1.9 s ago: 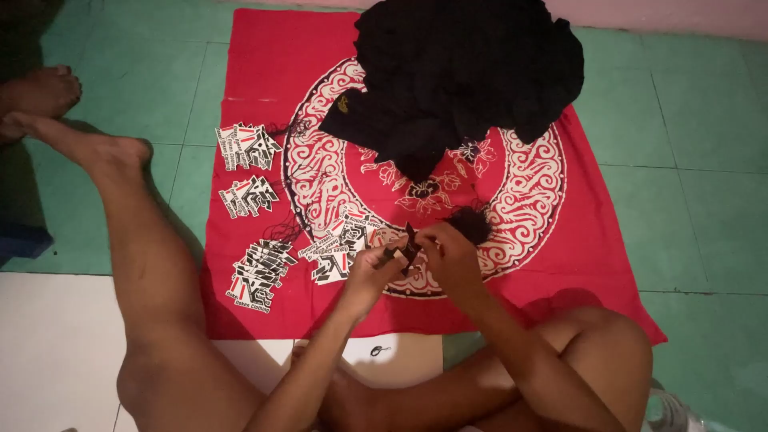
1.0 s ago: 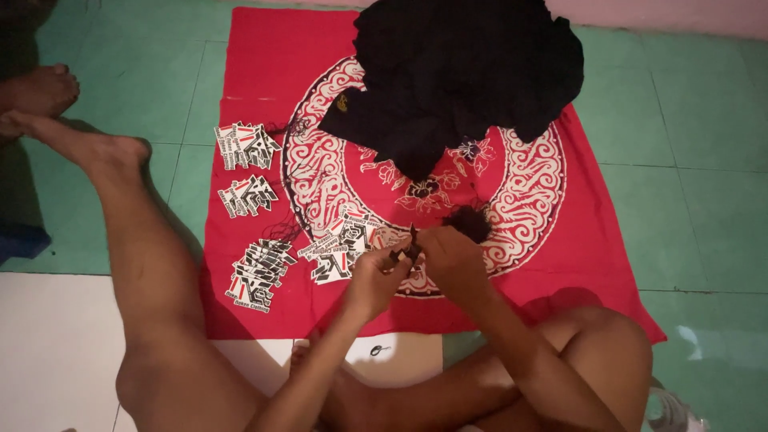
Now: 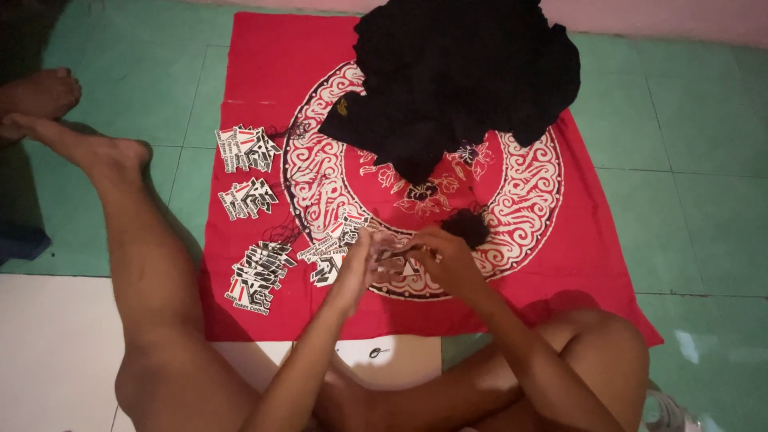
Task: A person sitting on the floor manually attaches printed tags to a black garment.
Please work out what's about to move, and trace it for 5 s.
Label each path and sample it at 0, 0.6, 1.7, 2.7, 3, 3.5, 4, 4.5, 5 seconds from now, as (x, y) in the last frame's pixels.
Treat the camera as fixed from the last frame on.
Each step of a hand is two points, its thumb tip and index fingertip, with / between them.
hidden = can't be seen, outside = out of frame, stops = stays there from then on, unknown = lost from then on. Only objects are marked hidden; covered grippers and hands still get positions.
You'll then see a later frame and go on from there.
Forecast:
printed die-cut tag: (394, 252) (389, 254) (390, 260) (387, 257) (389, 260) (389, 262) (387, 253) (369, 246) (296, 232)
thin black tag string: hidden hidden hidden hidden hidden hidden hidden (420, 236) (356, 229)
left hand: (361, 226)/(395, 238) (397, 258)/(398, 240) (410, 261)/(412, 248) (399, 258)/(406, 246) (400, 259)/(409, 252) (401, 262)/(410, 259) (397, 254)/(404, 248) (382, 247)/(385, 236) (292, 242)/(294, 218)
right hand: (409, 250)/(408, 247) (409, 256)/(401, 248) (412, 258)/(417, 257) (404, 262)/(407, 253) (407, 275)/(408, 265) (410, 271)/(409, 267) (413, 246)/(409, 246) (462, 214)/(458, 218) (400, 235)/(400, 236)

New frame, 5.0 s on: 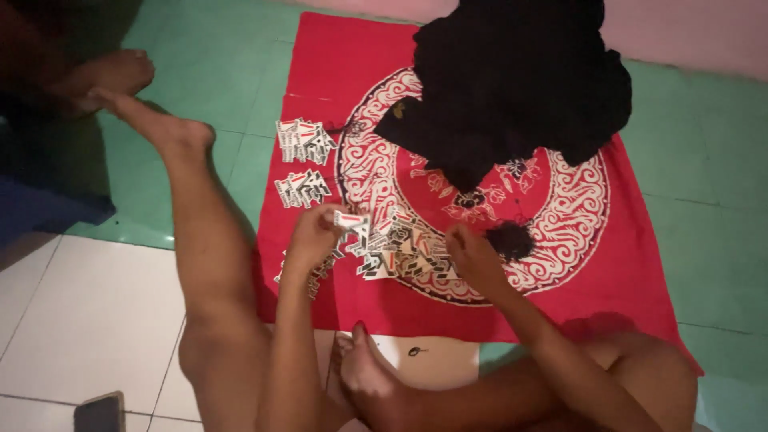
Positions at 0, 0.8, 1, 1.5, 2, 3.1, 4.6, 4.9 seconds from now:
printed die-cut tag: (350, 224) (304, 185) (305, 183) (305, 190) stops
printed die-cut tag: hidden hidden hidden hidden (447, 265) (447, 245) (441, 253) (443, 249)
thin black tag string: (406, 228) (344, 200) (342, 202) hidden hidden hidden hidden hidden
thin black tag string: hidden hidden hidden hidden (520, 207) (470, 239) hidden hidden
left hand: (345, 233)/(349, 210) (300, 198)/(295, 180) (320, 194)/(318, 179) (448, 275)/(456, 253) (455, 274)/(455, 245) (449, 253)/(448, 245) stops
right hand: (448, 239)/(446, 239) (422, 212)/(415, 198) (489, 240)/(480, 235) (489, 254)/(491, 244) (520, 220)/(527, 213) (469, 242)/(469, 240) (463, 250)/(466, 246) (466, 255)/(465, 252)

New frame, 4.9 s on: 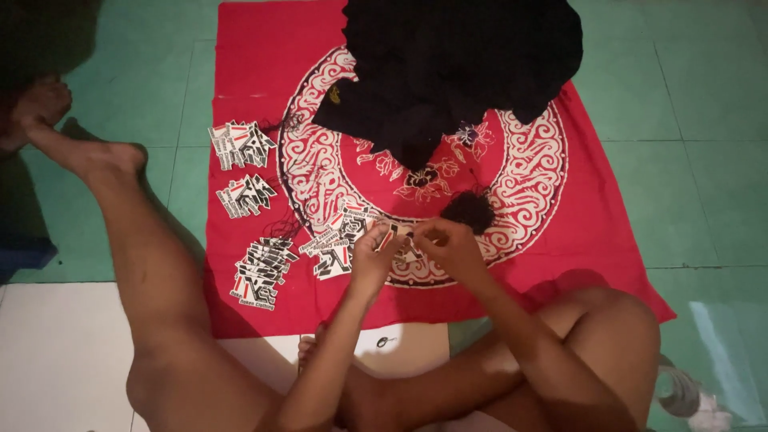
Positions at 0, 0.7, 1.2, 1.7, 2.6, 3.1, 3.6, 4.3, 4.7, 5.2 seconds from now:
thin black tag string: hidden hidden hidden hidden hidden hidden hidden hidden (427, 231) (442, 219)
left hand: (398, 237)/(397, 229) (393, 237)/(392, 230) (399, 232)/(396, 229) (407, 239)/(399, 232) (405, 251)/(400, 245) (395, 246)/(399, 229) (400, 249)/(403, 248) (417, 259)/(416, 242) (402, 239)/(400, 234) (417, 239)/(416, 221)
right hand: (416, 239)/(415, 236) (414, 250)/(413, 246) (413, 239)/(411, 236) (413, 240)/(412, 235) (417, 247)/(419, 243) (412, 250)/(414, 245) (406, 247)/(410, 249) (416, 240)/(421, 249) (441, 229)/(441, 233) (490, 204)/(495, 216)

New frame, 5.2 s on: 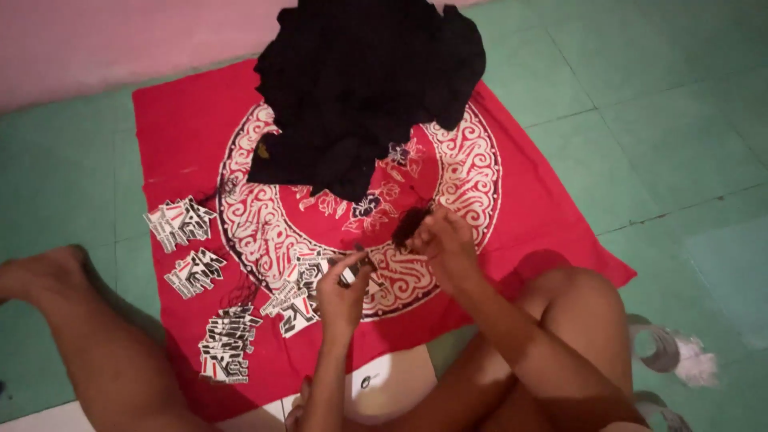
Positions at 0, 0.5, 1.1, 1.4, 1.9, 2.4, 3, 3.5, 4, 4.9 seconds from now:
printed die-cut tag: (354, 269) (357, 261) (369, 274) (369, 272) (371, 275) (374, 274) (370, 278) (370, 303) (302, 282) (232, 353)
thin black tag string: (386, 245) (383, 243) hidden hidden hidden hidden hidden hidden (369, 261) (249, 295)
left hand: (368, 270)/(363, 253) (370, 273)/(334, 243) (376, 273)/(381, 267) (374, 270)/(384, 270) (378, 270)/(390, 278) (379, 270)/(392, 278) (376, 295)/(396, 266) (370, 299)/(392, 296) (288, 292)/(290, 279) outside
right hand: (426, 219)/(435, 229) (385, 250)/(383, 226) (395, 262)/(398, 255) (397, 261)/(400, 262) (396, 272)/(397, 265) (395, 275)/(391, 272) (397, 276)/(398, 266) (402, 316)/(407, 300) (402, 263)/(406, 260) (252, 269)/(256, 271)

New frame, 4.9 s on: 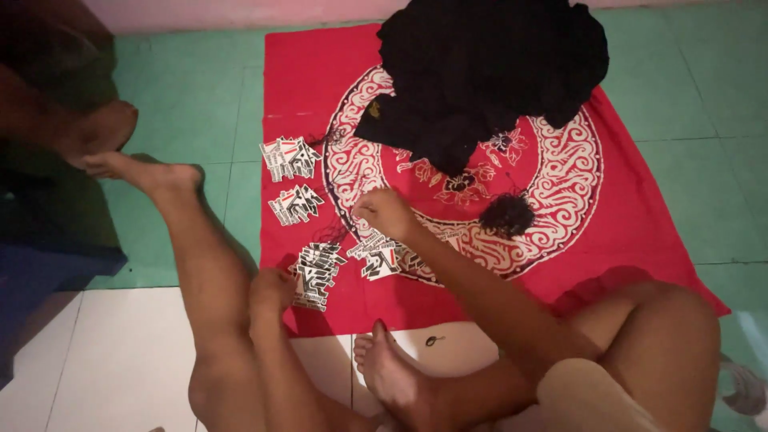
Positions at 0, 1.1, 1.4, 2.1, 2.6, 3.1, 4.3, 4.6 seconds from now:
printed die-cut tag: (310, 283) (327, 281) stops
printed die-cut tag: hidden hidden (453, 248) (442, 246) (434, 241) (454, 229) (450, 230) (447, 231)
thin black tag string: hidden hidden hidden (529, 178) (571, 173) (479, 223) (470, 223) (468, 225)
left hand: (79, 165)/(95, 177) (460, 266)/(461, 236) (464, 262)/(457, 229) (452, 249)/(449, 241) (443, 240)/(439, 239) (452, 235)/(447, 231) (454, 242)/(449, 229) (452, 244)/(446, 228)
right hand: (353, 209)/(355, 213) (507, 221)/(506, 218) (507, 221)/(506, 217) (532, 192)/(541, 182) (582, 157)/(587, 166) (479, 227)/(482, 217) (472, 228)/(473, 223) (470, 229)/(471, 226)

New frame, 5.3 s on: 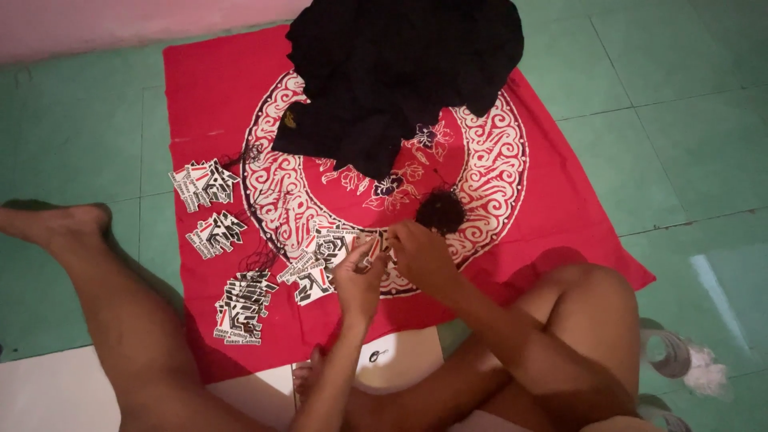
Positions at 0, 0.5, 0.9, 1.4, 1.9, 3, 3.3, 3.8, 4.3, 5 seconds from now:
left hand: (388, 255)/(379, 239) (381, 256)/(375, 249) (381, 252)/(378, 248) (377, 249)/(373, 236) (375, 247)/(369, 238) (376, 248)/(369, 237) (377, 248)/(369, 237) (380, 247)/(371, 236) (383, 247)/(374, 236) (388, 255)/(386, 257)
right hand: (388, 240)/(394, 241) (383, 242)/(388, 239) (392, 236)/(393, 235) (387, 236)/(388, 230) (386, 243)/(389, 244) (385, 244)/(390, 244) (386, 244)/(391, 243) (387, 242)/(392, 243) (387, 242)/(394, 243) (391, 255)/(390, 251)

